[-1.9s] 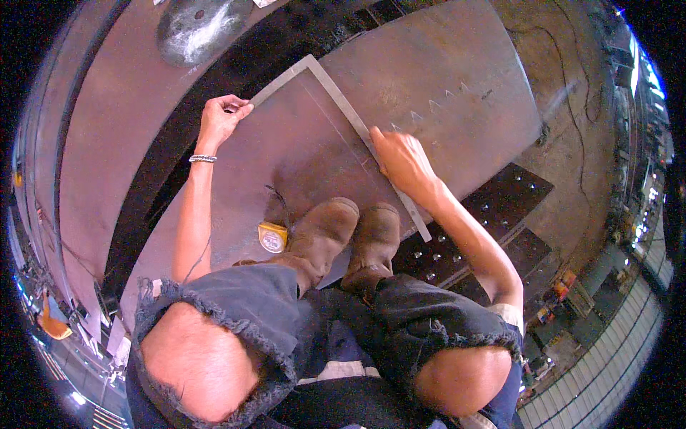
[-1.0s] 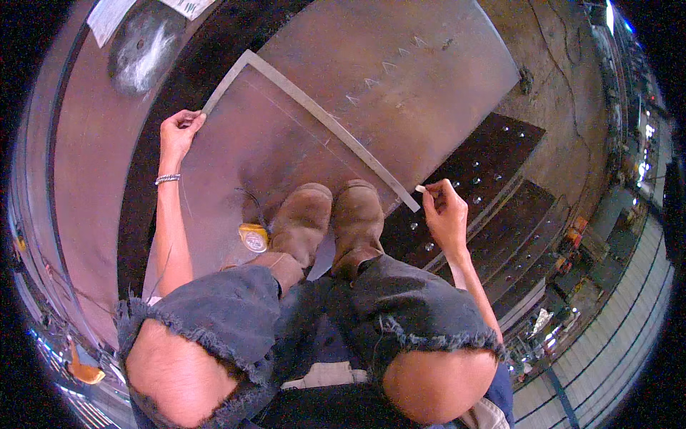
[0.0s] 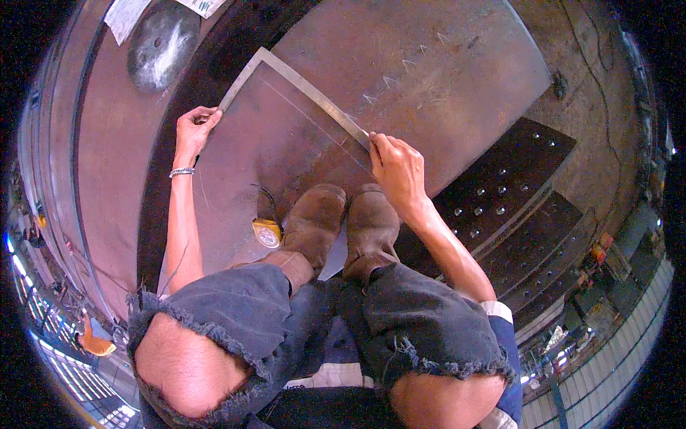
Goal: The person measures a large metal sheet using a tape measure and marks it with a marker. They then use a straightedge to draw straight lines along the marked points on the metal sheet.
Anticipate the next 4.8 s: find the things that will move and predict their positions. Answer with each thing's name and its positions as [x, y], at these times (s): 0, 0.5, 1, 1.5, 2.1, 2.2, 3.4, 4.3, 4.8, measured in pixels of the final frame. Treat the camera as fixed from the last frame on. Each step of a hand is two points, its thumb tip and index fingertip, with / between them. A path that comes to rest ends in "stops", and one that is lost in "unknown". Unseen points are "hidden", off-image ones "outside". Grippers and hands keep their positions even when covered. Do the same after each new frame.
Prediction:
L-shaped steel framing square: [313, 94] [319, 98] [310, 105] [329, 76] [328, 82] [327, 82] [329, 79] [335, 77] [331, 74]
white chalk marker stick: [368, 135] [430, 204] [430, 213] hidden hidden hidden [473, 165] [292, 32] hidden
left hand: [220, 113]/[217, 113] [221, 111]/[217, 111] [210, 116]/[208, 117] [224, 95]/[219, 90] [233, 95]/[228, 93] [233, 95]/[229, 93] [236, 90]/[232, 91] stops
right hand: [375, 146]/[376, 139] [437, 216]/[437, 212] [431, 221]/[431, 216] [454, 202]/[450, 200] [453, 203]/[452, 205] [453, 203]/[453, 205] [480, 174]/[484, 161] [302, 41]/[300, 35] [326, 59]/[325, 53]

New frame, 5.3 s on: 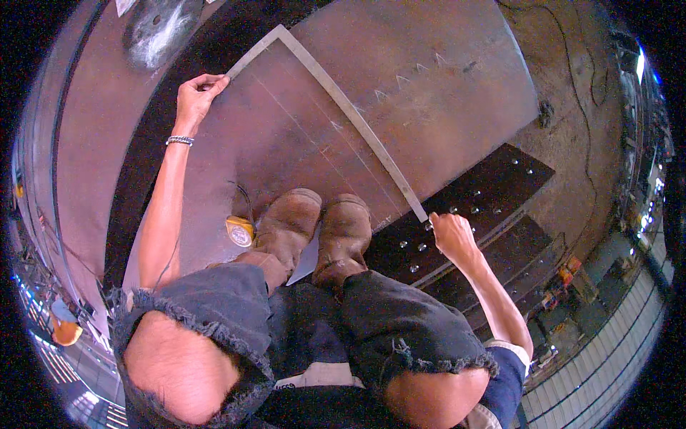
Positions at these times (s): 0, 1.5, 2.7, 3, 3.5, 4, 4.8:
L-shaped steel framing square: [328, 84] [335, 72] [340, 72] [341, 72] [337, 75] [334, 74] [335, 67]
white chalk marker stick: hidden hidden hidden hidden [477, 174] [403, 76] [319, 18]
left hand: [227, 80]/[223, 79] [232, 67]/[228, 68] [237, 68]/[232, 68] [238, 67]/[234, 67] stops
right hand: [437, 222]/[437, 215] [434, 200]/[434, 204] [437, 201]/[437, 205] [437, 201]/[437, 205] [473, 182]/[473, 174] [411, 88]/[413, 85] [326, 22]/[330, 21]

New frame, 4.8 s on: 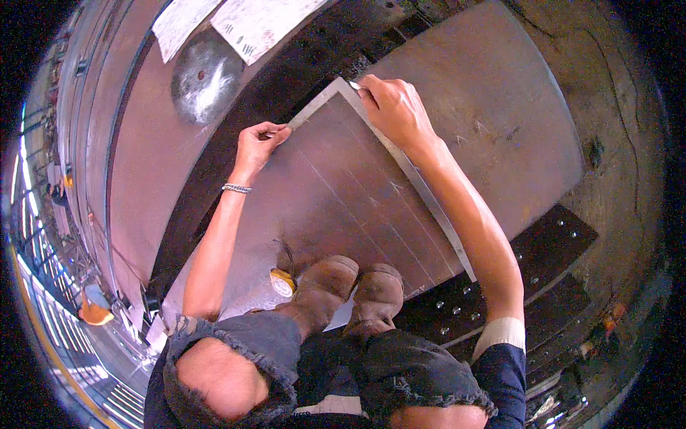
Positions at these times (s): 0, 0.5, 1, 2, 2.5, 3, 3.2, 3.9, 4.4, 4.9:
L-shaped steel framing square: [379, 131] [382, 134] [387, 137] [460, 57] [494, 56] [397, 124] stops
white chalk marker stick: [356, 86] [351, 85] [434, 138] [591, 322] [542, 278] [504, 249] [517, 242] [506, 259] [526, 233] [520, 217]
left hand: [289, 131]/[285, 130] [291, 130]/[287, 129] [286, 129]/[283, 126] [204, 52]/[218, 48] [213, 40]/[228, 33] [277, 129]/[274, 123] [276, 135]/[273, 123] [299, 119]/[296, 116] stops
right hand: [363, 91]/[367, 88] [360, 97]/[368, 98] [484, 279]/[485, 273] [587, 323]/[599, 310] [556, 247]/[552, 252] [489, 246]/[505, 239] [481, 251]/[510, 236] [493, 259]/[501, 255] [518, 235]/[519, 234] [512, 223]/[510, 220]

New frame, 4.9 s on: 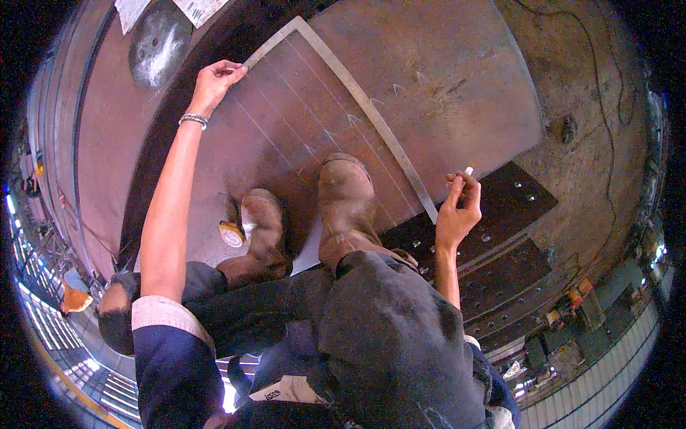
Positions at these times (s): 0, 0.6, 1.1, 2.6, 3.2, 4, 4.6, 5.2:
L-shaped steel framing square: [345, 77] [348, 77] [346, 78] [348, 72] [352, 79] [350, 73] [352, 77] [375, 59]
white chalk marker stick: [467, 173] [459, 161] [454, 154] [364, 9] [314, 25] [424, 182] [457, 208] [476, 199]
left hand: [247, 69]/[243, 69] [248, 69]/[244, 69] [247, 69]/[243, 69] [253, 69]/[247, 70] [255, 70]/[249, 69] [257, 67]/[250, 67] [246, 72]/[242, 70] [263, 55]/[259, 53]
right hand: [459, 178]/[457, 175] [450, 168]/[450, 163] [446, 165]/[446, 157] [369, 13]/[381, 14] [318, 32]/[324, 30] [434, 195]/[436, 190] [453, 209]/[455, 211] [472, 202]/[472, 203]

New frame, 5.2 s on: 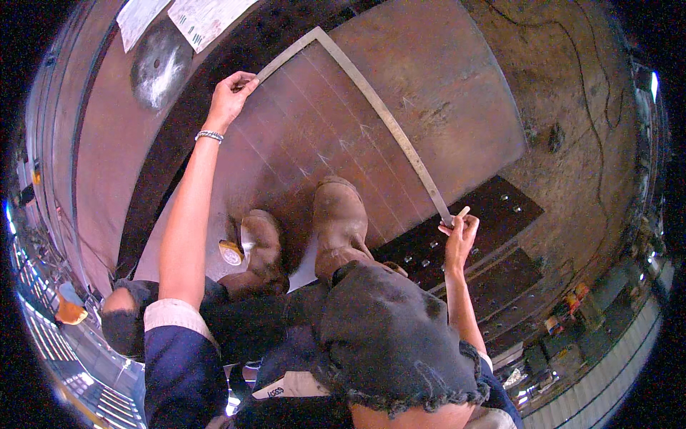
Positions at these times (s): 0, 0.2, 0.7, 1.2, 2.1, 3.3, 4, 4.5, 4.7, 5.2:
L-shaped steel framing square: [363, 85] [359, 91] [358, 91] [361, 93] [358, 93] [359, 91] [364, 89] [376, 76] [391, 64] [383, 78]
white chalk marker stick: [463, 212] [453, 216] [453, 214] [453, 212] [469, 195] [329, 39] [457, 233] [474, 208] [487, 200] [475, 202]
left hand: [259, 81]/[255, 78] [256, 88]/[252, 81] [253, 87]/[250, 83] [253, 86]/[248, 84] [252, 85]/[247, 83] [258, 86]/[254, 83] [255, 83]/[251, 80] [264, 70]/[259, 67] [278, 60]/[271, 55] [273, 70]/[269, 66]
right hand: [459, 216]/[460, 216] [452, 218]/[452, 220] [450, 217]/[451, 219] [450, 215]/[453, 217] [466, 196]/[468, 199] [335, 44]/[342, 46] [461, 232]/[464, 230] [475, 213]/[473, 214] [487, 203]/[487, 204] [476, 206]/[477, 208]

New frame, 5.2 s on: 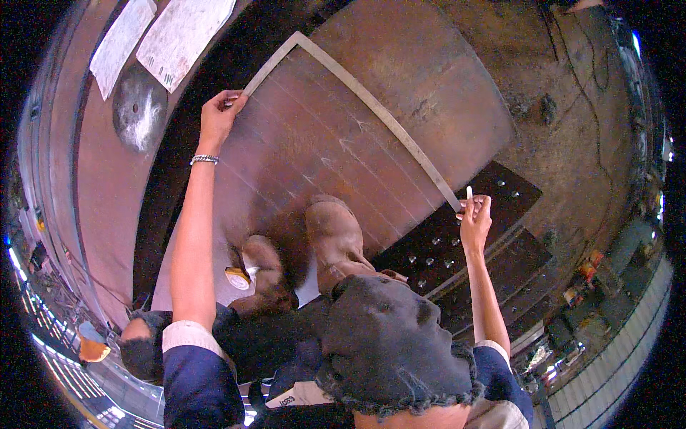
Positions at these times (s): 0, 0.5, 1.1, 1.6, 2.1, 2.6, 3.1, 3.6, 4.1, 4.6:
white chalk marker stick: [469, 194] [464, 197] [464, 197] [472, 176] [456, 173] [442, 169] [404, 118] [308, 35] [385, 108] [443, 180]
right hand: [471, 198]/[472, 199] [465, 202]/[468, 203] [466, 201]/[468, 202] [477, 183]/[475, 174] [458, 176]/[462, 171] [445, 173]/[444, 169] [413, 124]/[417, 117] [309, 34]/[316, 34] [310, 44]/[318, 40] [447, 187]/[449, 182]

